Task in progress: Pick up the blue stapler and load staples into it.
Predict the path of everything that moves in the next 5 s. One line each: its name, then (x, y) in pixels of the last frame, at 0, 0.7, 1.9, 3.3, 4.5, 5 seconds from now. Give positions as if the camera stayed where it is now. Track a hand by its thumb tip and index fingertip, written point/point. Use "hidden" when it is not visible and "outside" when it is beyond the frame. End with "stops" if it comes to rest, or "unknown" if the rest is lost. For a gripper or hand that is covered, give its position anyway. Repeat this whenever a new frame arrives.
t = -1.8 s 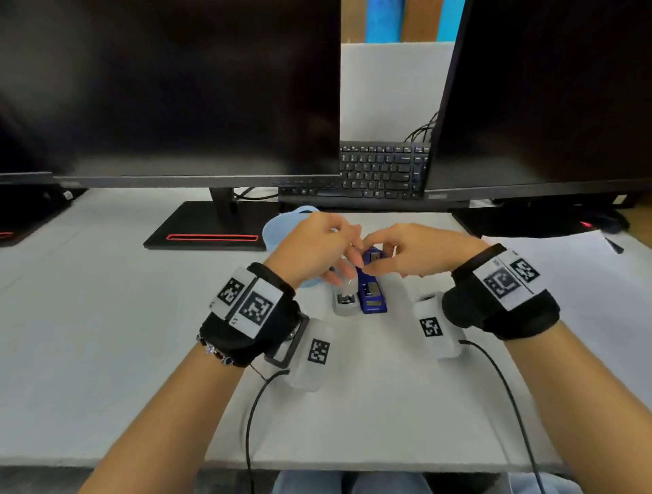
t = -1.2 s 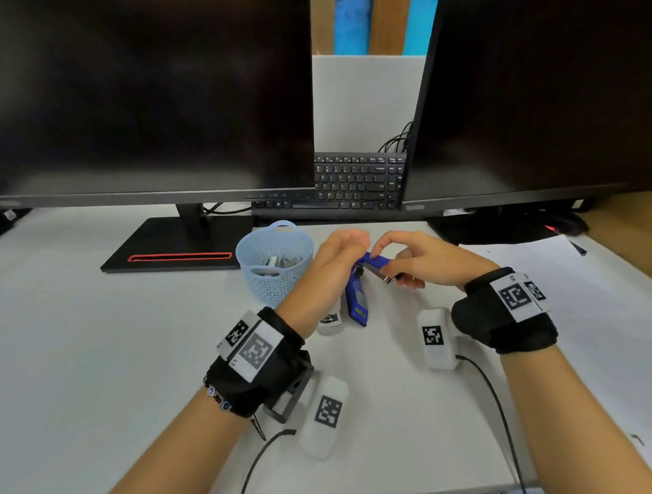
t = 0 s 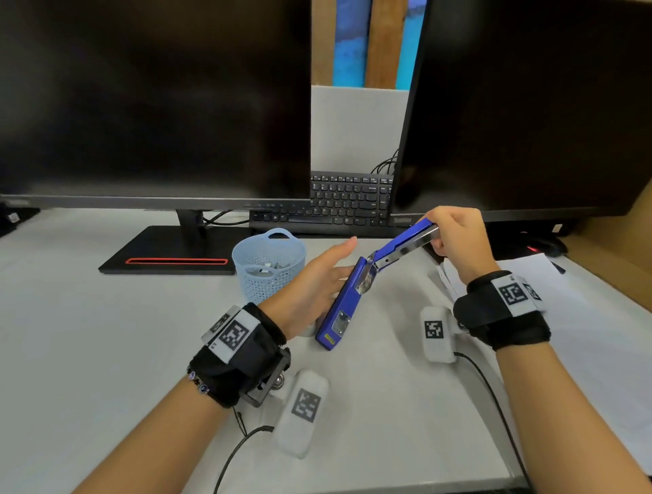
blue stapler: (369, 268) (358, 226) (337, 234) (332, 242) (362, 236) (358, 239)
left hand: (358, 241)/(372, 254) (325, 244)/(333, 242) (338, 254)/(332, 222) (347, 272)/(340, 241) (341, 263)/(360, 272) (346, 259)/(375, 260)
right hand: (433, 214)/(423, 231) (429, 216)/(417, 223) (350, 244)/(351, 250) (338, 251)/(336, 209) (409, 183)/(418, 197) (395, 193)/(394, 182)

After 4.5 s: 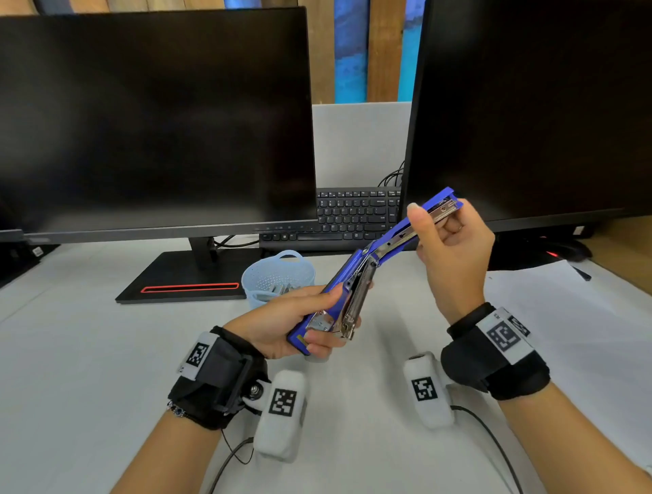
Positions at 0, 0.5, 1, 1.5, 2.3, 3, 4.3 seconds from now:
blue stapler: (370, 261) (366, 265) (363, 268) (365, 271) (344, 241) (287, 276) (255, 296)
left hand: (350, 290)/(371, 295) (355, 288)/(385, 283) (357, 309)/(385, 286) (340, 299)/(367, 281) (286, 237)/(288, 216) (250, 212)/(265, 208) (223, 223)/(254, 233)
right hand: (416, 204)/(426, 217) (402, 214)/(400, 202) (391, 221)/(405, 196) (403, 219)/(427, 187) (405, 220)/(407, 209) (301, 325)/(275, 295) (309, 278)/(306, 287)

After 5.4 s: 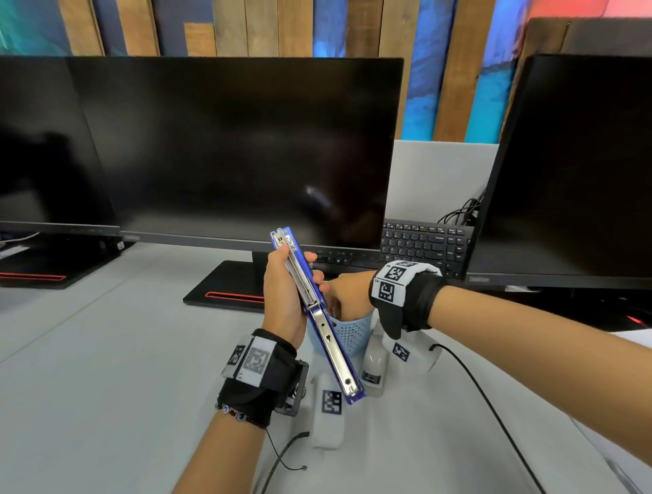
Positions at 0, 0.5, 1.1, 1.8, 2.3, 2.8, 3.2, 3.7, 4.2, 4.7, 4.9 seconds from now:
blue stapler: (317, 311) (311, 309) (312, 309) (312, 309) (312, 310) (312, 310) (314, 310) (312, 310) (324, 320) (345, 340) (350, 343)
strip of staples: hidden hidden hidden hidden hidden hidden hidden (338, 304) (358, 255) (369, 233) (364, 247)
left hand: (287, 245)/(316, 258) (280, 244)/(312, 258) (281, 244)/(314, 258) (282, 242)/(313, 256) (282, 242)/(313, 256) (282, 243)/(314, 258) (284, 244)/(316, 258) (282, 244)/(313, 258) (308, 246)/(334, 266) (350, 272)/(358, 266) (356, 281)/(362, 270)
right hand: (333, 318)/(328, 314) (337, 298)/(334, 300) (330, 322)/(325, 317) (336, 282)/(336, 279) (337, 303)/(329, 301) (332, 322)/(328, 326) (329, 325)/(325, 323) (337, 295)/(328, 295) (362, 239)/(350, 236) (379, 221)/(370, 210) (370, 235)/(363, 223)

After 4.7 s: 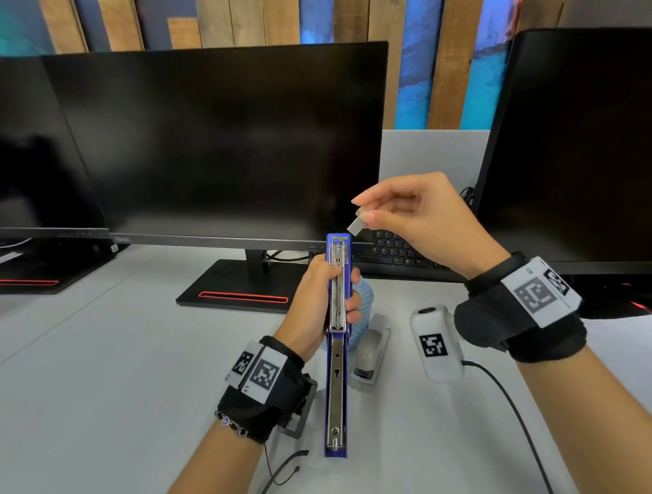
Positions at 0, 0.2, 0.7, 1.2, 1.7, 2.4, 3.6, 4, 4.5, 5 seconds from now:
blue stapler: (337, 336) (342, 339) (344, 340) (344, 340) (345, 340) (347, 340) (338, 305) (318, 285) (308, 269) (332, 262)
strip of staples: (358, 225) (352, 240) (347, 256) (348, 257) (346, 258) (345, 260) hidden hidden hidden hidden
left hand: (341, 266)/(348, 260) (347, 275)/(353, 263) (353, 282)/(355, 260) (351, 284)/(357, 260) (351, 284)/(356, 259) (351, 280)/(357, 257) (319, 256)/(320, 240) (282, 248)/(274, 232) (287, 239)/(270, 232) (327, 244)/(334, 231)
right hand: (367, 213)/(358, 201) (358, 227)/(350, 215) (348, 243)/(340, 233) (347, 242)/(339, 235) (344, 246)/(336, 239) (343, 254)/(335, 242) (352, 256)/(357, 267) (345, 327)/(344, 304) (351, 263)/(368, 258) (346, 248)/(350, 245)

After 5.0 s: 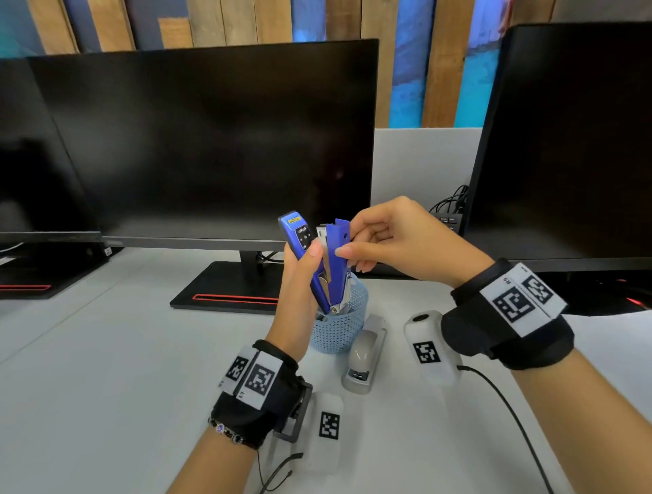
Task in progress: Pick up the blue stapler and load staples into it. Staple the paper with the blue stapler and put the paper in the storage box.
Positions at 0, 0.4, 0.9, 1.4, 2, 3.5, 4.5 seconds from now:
blue stapler: (324, 263) (338, 271) (350, 270) (449, 300) outside outside outside
white paper marked PAGE 7: (616, 362) (616, 362) (616, 362) (616, 362) (616, 362) outside outside
left hand: (319, 245)/(326, 231) (358, 268)/(348, 237) (377, 279)/(368, 251) (472, 311)/(481, 285) outside outside/(594, 398) outside/(636, 452)
right hand: (337, 248)/(342, 245) (343, 266)/(325, 210) (350, 250)/(345, 226) (453, 261)/(428, 265) outside outside outside

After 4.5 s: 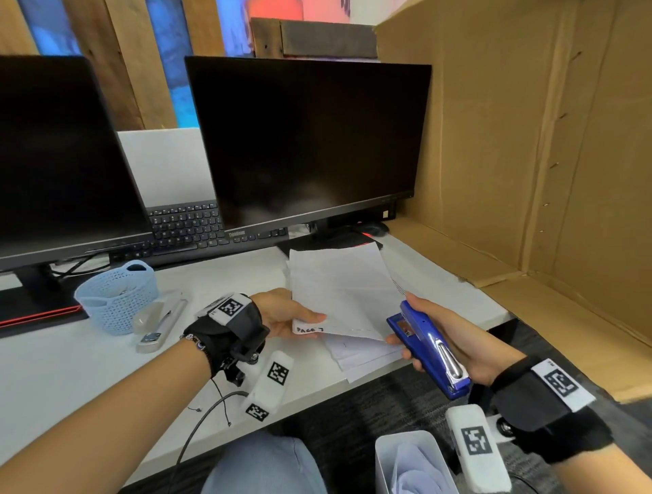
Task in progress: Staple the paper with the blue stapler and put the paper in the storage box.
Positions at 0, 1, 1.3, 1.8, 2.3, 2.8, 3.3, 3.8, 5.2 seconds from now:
blue stapler: (430, 348) (389, 359) (388, 363) (374, 382) (381, 379) (387, 377) (382, 373) (381, 371) (395, 366)
white paper marked PAGE 7: (346, 290) (323, 272) (309, 264) (314, 263) (331, 281) (340, 317) (326, 320) stops
left hand: (323, 323)/(323, 315) (294, 317)/(283, 293) (280, 318)/(267, 291) (294, 320)/(282, 292) (322, 325)/(306, 293) (322, 322)/(316, 298) (302, 318)/(298, 296) (298, 318)/(292, 291) (303, 320)/(295, 291)
right hand: (407, 298)/(390, 330) (368, 296)/(352, 340) (366, 299)/(350, 333) (349, 318)/(335, 348) (363, 311)/(336, 344) (360, 318)/(337, 335) (363, 312)/(333, 330) (364, 310)/(339, 332) (381, 303)/(350, 319)

